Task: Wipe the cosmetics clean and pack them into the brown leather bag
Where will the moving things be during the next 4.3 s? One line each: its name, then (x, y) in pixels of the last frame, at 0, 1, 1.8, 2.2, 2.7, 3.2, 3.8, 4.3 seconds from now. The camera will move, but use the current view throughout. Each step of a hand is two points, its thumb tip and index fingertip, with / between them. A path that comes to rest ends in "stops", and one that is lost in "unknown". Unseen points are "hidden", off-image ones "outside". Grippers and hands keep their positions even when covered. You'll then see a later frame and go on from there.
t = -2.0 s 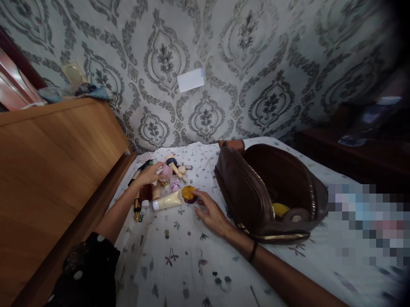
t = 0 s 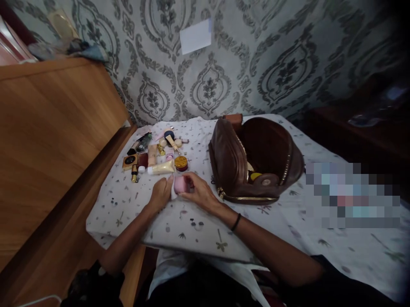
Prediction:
pink cosmetic jar: (182, 184) (180, 186) (182, 179) (181, 185) (179, 187) (193, 186) (206, 196) (208, 202)
white wipe: (173, 188) (170, 188) (178, 186) (176, 190) (170, 186) (181, 183) (196, 190) (196, 188)
left hand: (172, 176)/(173, 188) (172, 175)/(177, 181) (186, 186)/(175, 173) (173, 176)/(175, 186) (169, 171)/(171, 175) (186, 171)/(187, 181) (202, 177)/(201, 183) (203, 180)/(203, 184)
right hand: (180, 194)/(181, 177) (178, 200)/(178, 181) (183, 180)/(176, 178) (186, 176)/(175, 197) (182, 176)/(174, 176) (186, 201)/(188, 176) (197, 207)/(201, 192) (208, 214)/(201, 188)

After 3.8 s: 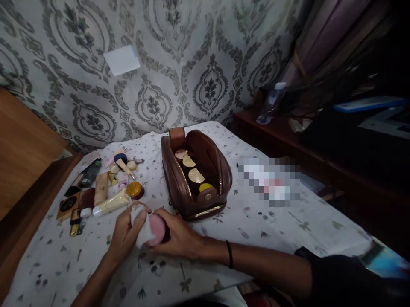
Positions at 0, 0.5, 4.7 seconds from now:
white wipe: (142, 229) (147, 222) hidden
right hand: (147, 250)/(152, 226) (160, 253)/(150, 221) (176, 159)/(172, 159)

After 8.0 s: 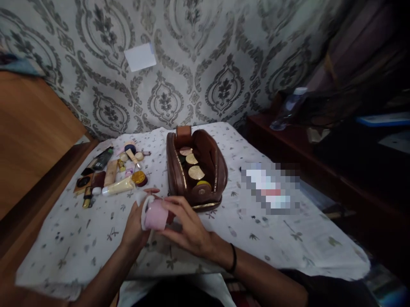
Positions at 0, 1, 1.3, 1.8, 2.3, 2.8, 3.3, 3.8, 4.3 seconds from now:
pink cosmetic jar: (157, 217) (166, 213) (171, 223) (200, 156) (190, 137) (188, 142) (193, 153) stops
white wipe: (145, 210) (158, 233) (148, 224) (141, 199) (139, 201) stops
left hand: (155, 197)/(155, 192) (166, 224)/(159, 199) (144, 218)/(160, 203) (142, 198)/(147, 190) (143, 199)/(146, 195) (145, 199)/(147, 196) stops
right hand: (159, 233)/(157, 203) (175, 201)/(161, 213) (181, 211)/(162, 209) (202, 163)/(204, 142) (189, 140)/(190, 132) (186, 143)/(188, 142) (190, 150)/(194, 149) (186, 153)/(193, 149) (188, 136)/(190, 140)

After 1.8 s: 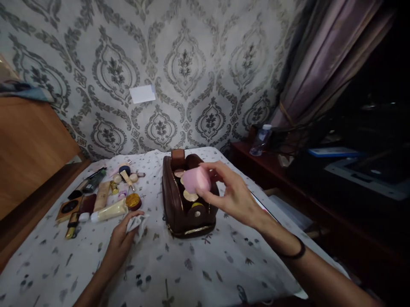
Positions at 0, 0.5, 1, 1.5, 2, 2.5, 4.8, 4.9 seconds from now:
pink cosmetic jar: (196, 180) (185, 161) (183, 165) (187, 175) stops
white wipe: (136, 224) (133, 227) (134, 228) (135, 229) (135, 229) (134, 229) (94, 156) (94, 153)
left hand: (138, 223)/(142, 214) (137, 224)/(140, 220) (139, 224)/(140, 221) (140, 225)/(141, 221) (140, 225)/(142, 222) (141, 224)/(143, 223) (103, 157)/(100, 158) (102, 155)/(102, 157)
right hand: (198, 186)/(198, 168) (184, 164)/(184, 157) (181, 166)/(183, 165) (185, 173)/(188, 172) (181, 176)/(187, 171) (183, 161)/(184, 164) (114, 240)/(111, 230) (111, 240)/(110, 228)

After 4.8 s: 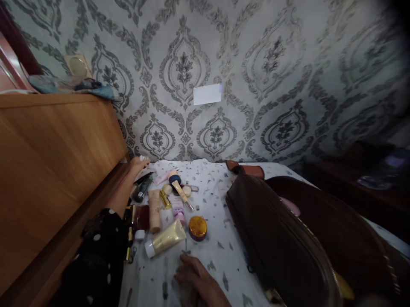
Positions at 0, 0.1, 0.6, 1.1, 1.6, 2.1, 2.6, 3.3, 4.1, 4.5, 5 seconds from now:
white wipe: (142, 159) (146, 157) (186, 302) outside outside (192, 298) outside outside outside outside (187, 301)
round pink compact with pale lid: hidden (152, 161) (196, 297) (201, 302) outside outside outside outside (203, 306) outside outside
left hand: (151, 162)/(147, 162) (155, 161)/(152, 162) outside/(186, 263) outside outside (186, 302)/(192, 280) outside (186, 306)/(197, 283) outside outside (178, 301)/(195, 278)
right hand: (183, 293)/(174, 271) (183, 296)/(175, 270) outside/(195, 267) outside/(200, 262) outside/(208, 255) outside/(208, 252) outside/(210, 263) outside/(202, 279) outside/(200, 275) outside/(204, 269) outside/(201, 275)

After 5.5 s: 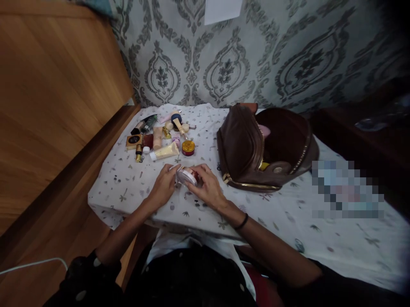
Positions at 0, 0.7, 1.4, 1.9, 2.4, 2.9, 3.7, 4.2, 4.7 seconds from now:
white wipe: (177, 177) (195, 183) (200, 173) (205, 181) (202, 169) (200, 174) (189, 168) (177, 169) (175, 171)
round pink compact with pale lid: (188, 177) (208, 186) (202, 180) (203, 167) (199, 174) (196, 165) (199, 166) (185, 176) (186, 175)
left hand: (173, 175)/(184, 165) (184, 190)/(197, 178) (191, 181)/(203, 166) (195, 193)/(213, 183) (192, 171)/(202, 161) (188, 180)/(201, 168) (182, 174)/(189, 164) (173, 172)/(179, 165) (173, 171)/(180, 165)
right hand: (187, 182)/(185, 171) (207, 193)/(204, 183) (204, 164)/(200, 165) (208, 154)/(200, 161) (190, 162)/(189, 160) (209, 152)/(197, 163) (207, 153)/(197, 157) (178, 189)/(182, 156) (183, 188)/(190, 151)

